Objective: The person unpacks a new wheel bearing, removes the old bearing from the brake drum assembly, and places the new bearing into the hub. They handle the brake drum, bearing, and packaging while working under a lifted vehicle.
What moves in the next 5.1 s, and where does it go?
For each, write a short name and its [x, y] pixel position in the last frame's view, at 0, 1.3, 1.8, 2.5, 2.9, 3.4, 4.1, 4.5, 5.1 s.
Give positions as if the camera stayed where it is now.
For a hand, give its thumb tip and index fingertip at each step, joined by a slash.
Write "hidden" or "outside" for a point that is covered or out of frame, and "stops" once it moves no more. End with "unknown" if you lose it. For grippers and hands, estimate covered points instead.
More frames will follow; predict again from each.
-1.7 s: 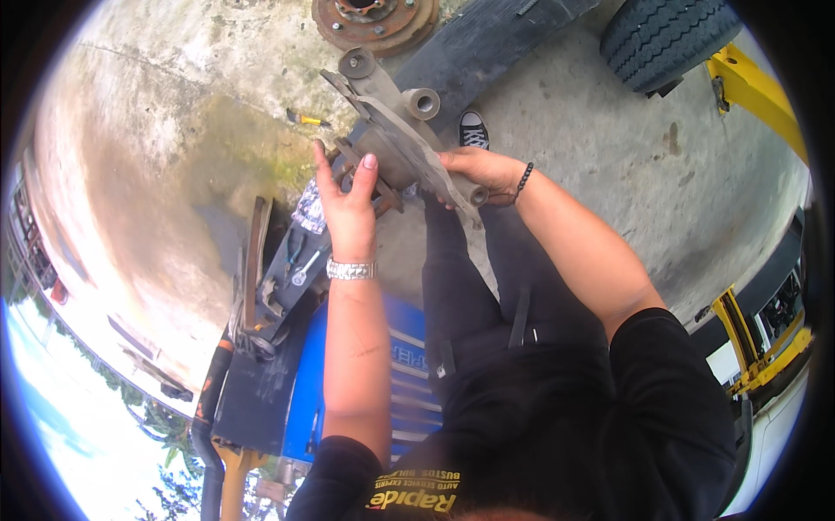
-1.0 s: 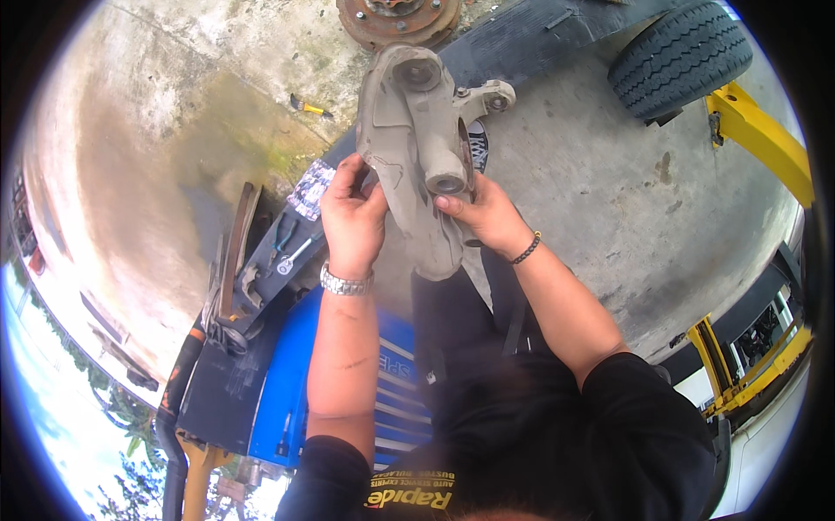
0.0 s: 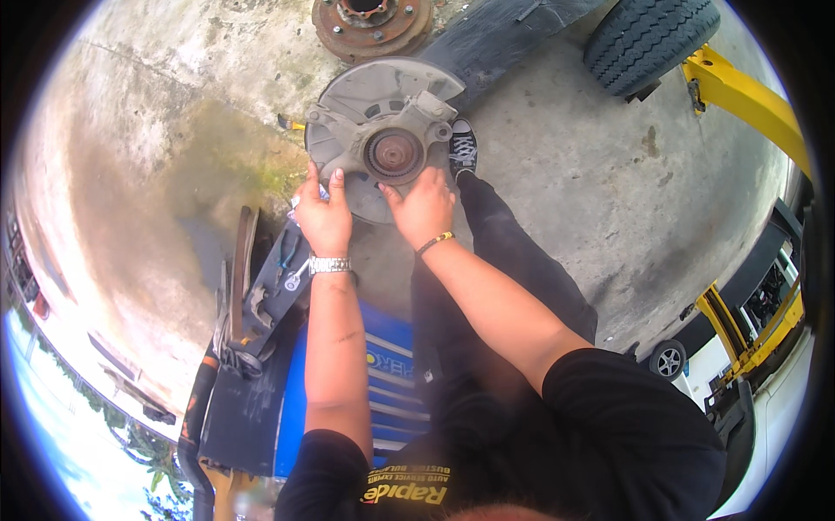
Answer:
small black, white and red cardboard box: hidden [339, 488] [339, 488] [334, 488] outside outside outside outside outside
left hand: [345, 172]/[318, 164] [447, 377]/[435, 367] [431, 482]/[436, 489] [337, 481]/[333, 492] outside outside outside outside outside
right hand: [383, 187]/[422, 176] [631, 216]/[626, 193] [514, 170]/[507, 143] [401, 397]/[381, 381] outside outside outside outside/[610, 518] [756, 450]/[662, 465]

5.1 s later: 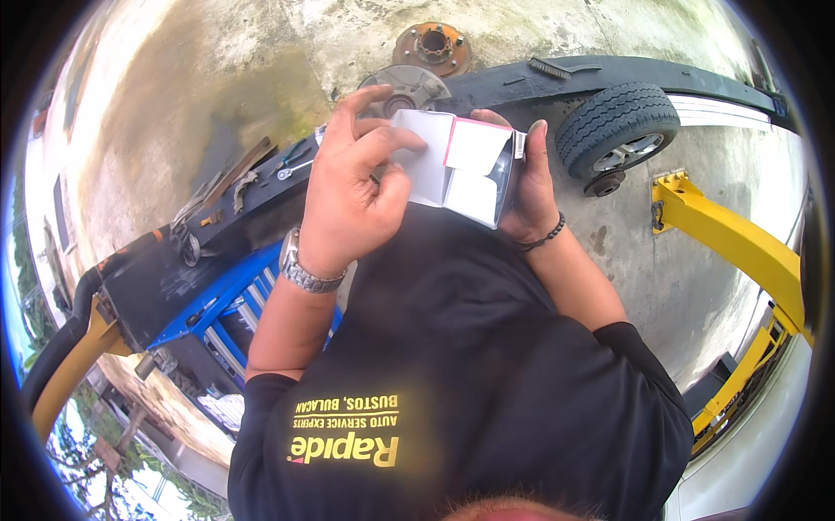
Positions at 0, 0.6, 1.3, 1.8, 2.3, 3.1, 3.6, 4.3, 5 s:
small black, white and red cardboard box: [475, 169] [495, 158] [448, 165] [554, 124] [556, 137] [560, 149] [557, 142] [490, 108] [477, 94]
steel wheel bearing with teal insert: hidden [498, 172] [423, 172] [379, 174] [363, 201] [352, 207] [359, 215] [394, 133] [400, 112]
translucent white plastic bag: hidden [498, 172] [410, 178] [378, 172] [354, 197] [340, 204] [347, 208] [394, 132] [398, 111]
left hand: [384, 169]/[414, 133] [452, 244]/[452, 223] [390, 155]/[429, 122] [354, 163]/[383, 136] [272, 193]/[378, 144] [268, 192]/[371, 142] [270, 187]/[386, 151] [408, 141]/[381, 118] [409, 130]/[389, 95]
right hand: [548, 119]/[474, 113] [562, 118]/[469, 105] [441, 153]/[459, 106] [597, 97]/[579, 73] [608, 117]/[589, 84] [620, 125]/[593, 92] [615, 108]/[588, 76] [501, 97]/[515, 103] [449, 119]/[453, 116]

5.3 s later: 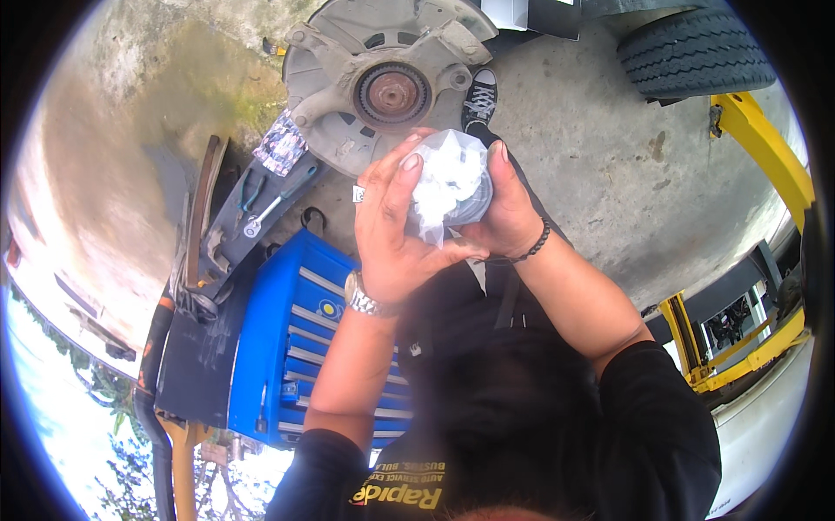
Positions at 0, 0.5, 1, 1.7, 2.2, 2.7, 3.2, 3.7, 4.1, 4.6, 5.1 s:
steel wheel bearing with teal insert: [453, 180] [443, 213] [480, 255] [488, 272] [465, 323] [401, 265] [433, 276] [476, 298] [503, 304] [501, 318] [481, 320]
translucent white plastic bag: [446, 182] [399, 237] [487, 293] [449, 281] [439, 345] [506, 415] [496, 315] [547, 329] hidden hidden hidden
left hand: [480, 238]/[427, 159] [312, 276]/[289, 261] [489, 410]/[472, 375] [406, 253]/[484, 231] [384, 319]/[482, 280] [331, 238]/[403, 228] [336, 226]/[428, 217] [360, 263]/[451, 231] [479, 358]/[441, 256] [473, 366]/[436, 269] [447, 353]/[438, 264]
right hand: [499, 136]/[419, 131] [462, 152]/[402, 174] [526, 204]/[452, 231] [495, 273]/[507, 248] [457, 419]/[506, 402] [580, 478]/[622, 440] [433, 311]/[462, 224] [471, 310]/[523, 264] [466, 349]/[559, 234] [465, 362]/[553, 247] [458, 358]/[531, 262]

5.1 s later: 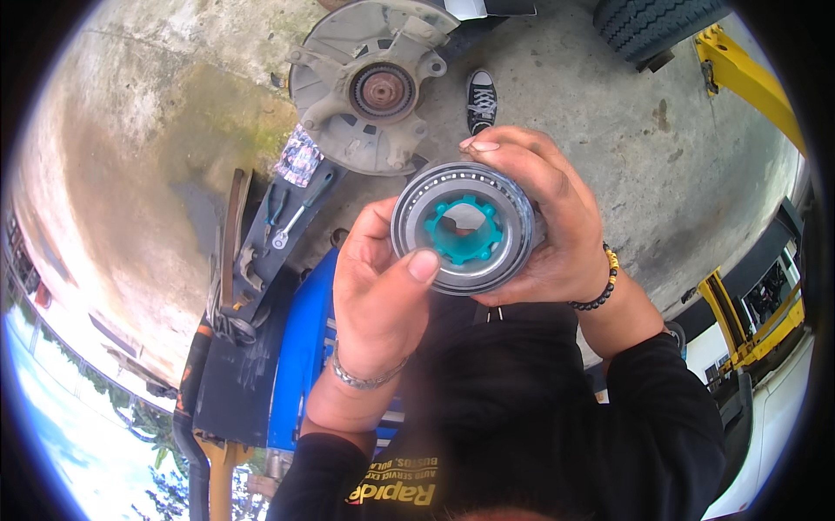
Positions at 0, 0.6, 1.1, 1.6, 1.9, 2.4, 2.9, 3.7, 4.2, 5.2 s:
steel wheel bearing with teal insert: [462, 228] [476, 203] [496, 193] [504, 173] [514, 222] [476, 220] [454, 182] [463, 216] [454, 224] [506, 182]
translucent white plastic bag: hidden hidden hidden [506, 300] [527, 355] [489, 329] [465, 295] [475, 311] [446, 291] [515, 273]
clear plastic wrapper with red and blue print: [299, 158] [299, 158] [299, 158] [299, 158] [299, 158] [299, 158] [299, 158] [283, 185] [369, 183] [467, 169]
left hand: [429, 255]/[419, 191] [461, 264]/[403, 166] [476, 264]/[421, 150] [495, 228]/[504, 184] [499, 264]/[538, 281] [469, 257]/[482, 262] [461, 228]/[444, 196] [271, 195]/[267, 185] [377, 245]/[404, 158] [501, 251]/[458, 133]
right hand: [459, 289]/[478, 147] [462, 271]/[501, 138] [485, 235]/[532, 129] [516, 288]/[493, 104] [578, 263]/[453, 144] [548, 253]/[440, 157] [489, 201]/[444, 186] [511, 219]/[431, 176] [464, 281]/[448, 150] [516, 231]/[493, 135]

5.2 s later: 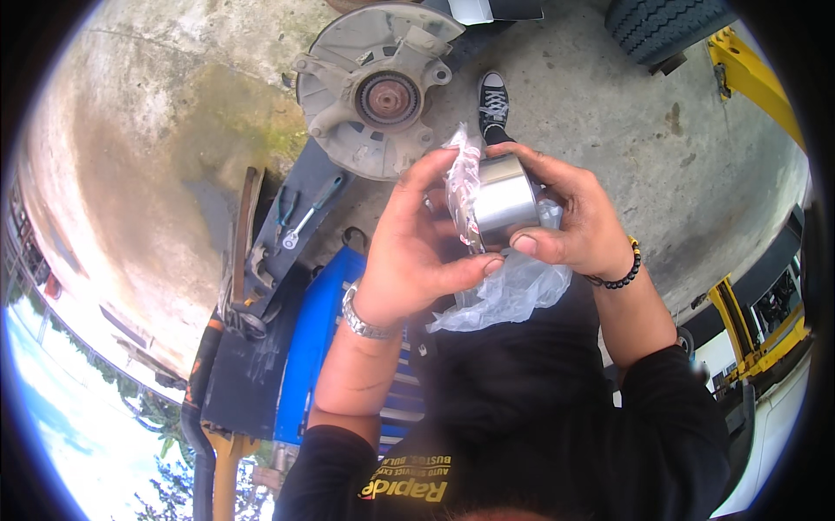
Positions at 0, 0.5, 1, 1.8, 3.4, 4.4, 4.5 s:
steel wheel bearing with teal insert: [502, 199] [476, 186] [463, 202] [422, 168] [492, 204] [462, 229] [465, 222]
translucent white plastic bag: [509, 289] [499, 284] [486, 296] [430, 235] [495, 246] [462, 287] [462, 283]
clear plastic wrapper with red and blue print: [463, 186] [441, 176] [423, 191] [368, 154] [384, 91] [381, 102] [381, 102]
left hand: [496, 267]/[456, 150] [465, 229]/[447, 151] [460, 252]/[424, 162] [394, 204]/[401, 133] [415, 118]/[389, 88] [378, 142]/[325, 135] [375, 147]/[327, 142]
right hand: [510, 249]/[493, 150] [487, 226]/[478, 154] [474, 250]/[453, 170] [420, 211]/[430, 128] [496, 237]/[491, 166] [469, 261]/[449, 190] [471, 259]/[451, 188]

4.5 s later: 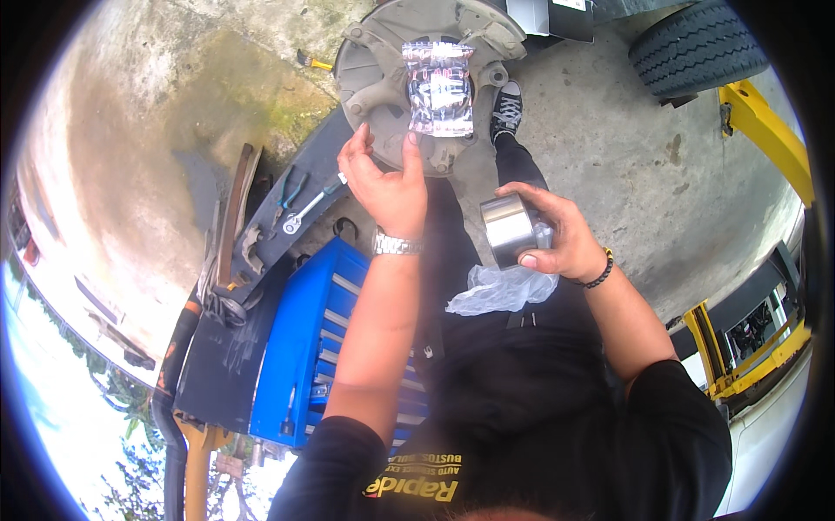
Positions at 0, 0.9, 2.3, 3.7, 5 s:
steel wheel bearing with teal insert: [510, 228] [452, 105] [441, 95] [441, 95] [448, 105]
translucent white plastic bag: [504, 289] [455, 169] [474, 220] [486, 291] [469, 170]
clear plastic wrapper with red and blue print: [438, 89] [339, 235] [437, 265] [443, 264] [446, 251]
left hand: [419, 136]/[368, 122] [310, 229]/[305, 219] [417, 235]/[420, 228] [427, 240]/[430, 235] [419, 238]/[421, 234]
right hand: [516, 266]/[500, 192] [443, 136]/[458, 72] [454, 222]/[474, 174] [461, 272]/[460, 240] [446, 141]/[454, 74]

